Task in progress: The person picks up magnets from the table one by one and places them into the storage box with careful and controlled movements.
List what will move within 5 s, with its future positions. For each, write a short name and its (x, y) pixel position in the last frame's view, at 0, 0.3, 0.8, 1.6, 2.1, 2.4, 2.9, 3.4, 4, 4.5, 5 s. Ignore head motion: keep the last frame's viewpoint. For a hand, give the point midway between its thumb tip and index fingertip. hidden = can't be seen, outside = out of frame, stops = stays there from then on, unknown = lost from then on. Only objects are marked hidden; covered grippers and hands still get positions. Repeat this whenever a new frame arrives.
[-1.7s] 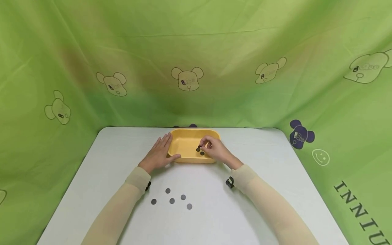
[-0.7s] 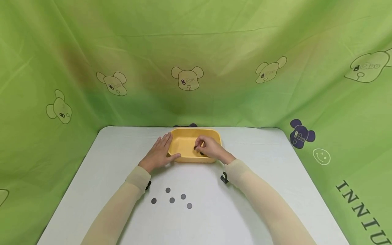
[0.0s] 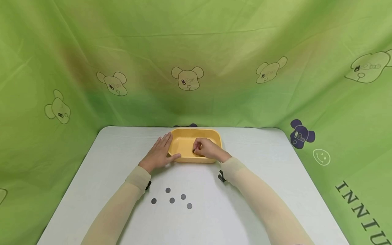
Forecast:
right hand: (205, 151) (205, 151) (205, 152) (204, 149) (204, 146) (206, 148) (206, 161) (206, 180) (200, 199) (199, 204) (200, 206)

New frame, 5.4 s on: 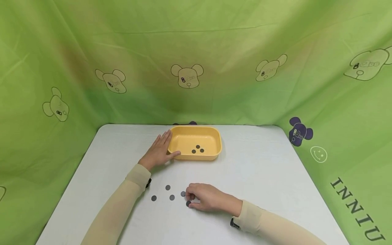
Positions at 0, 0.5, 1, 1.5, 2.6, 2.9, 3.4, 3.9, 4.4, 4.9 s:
dark round magnet: (188, 203) (188, 206) (189, 205) (192, 188) (198, 163) (200, 155) (201, 144) stops
right hand: (199, 204) (199, 206) (200, 204) (203, 188) (210, 164) (211, 155) (213, 144) stops

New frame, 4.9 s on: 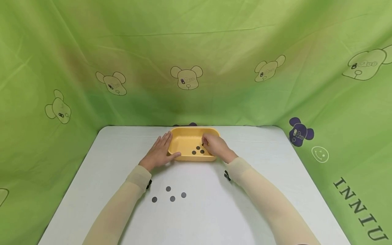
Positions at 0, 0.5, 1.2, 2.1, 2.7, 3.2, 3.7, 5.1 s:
right hand: (215, 144) (215, 145) (215, 144) (217, 136) (221, 140) (221, 141) unknown

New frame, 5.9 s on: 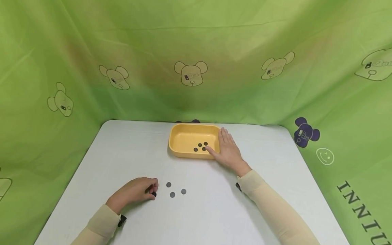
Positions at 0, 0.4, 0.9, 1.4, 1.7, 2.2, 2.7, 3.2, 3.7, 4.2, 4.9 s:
dark round magnet: (154, 195) (156, 191) (164, 177) (175, 158) (181, 150) (188, 143) stops
left hand: (165, 195) (165, 191) (174, 178) (185, 158) (191, 150) (198, 144) (201, 141) stops

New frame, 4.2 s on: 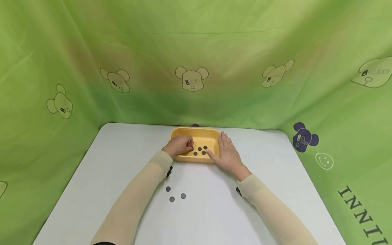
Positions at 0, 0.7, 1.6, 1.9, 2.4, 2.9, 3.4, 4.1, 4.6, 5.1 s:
left hand: (203, 148) (202, 148) (199, 148) (194, 151) (187, 163) (183, 180) (180, 189) stops

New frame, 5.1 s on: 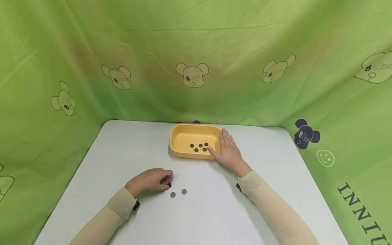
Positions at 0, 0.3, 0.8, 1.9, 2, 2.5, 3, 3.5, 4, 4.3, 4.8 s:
dark round magnet: (170, 185) (174, 178) (177, 165) (190, 148) (190, 147) (192, 142) (195, 140) stops
left hand: (180, 185) (183, 178) (186, 164) (199, 148) (200, 147) (202, 143) (205, 140) (207, 140) stops

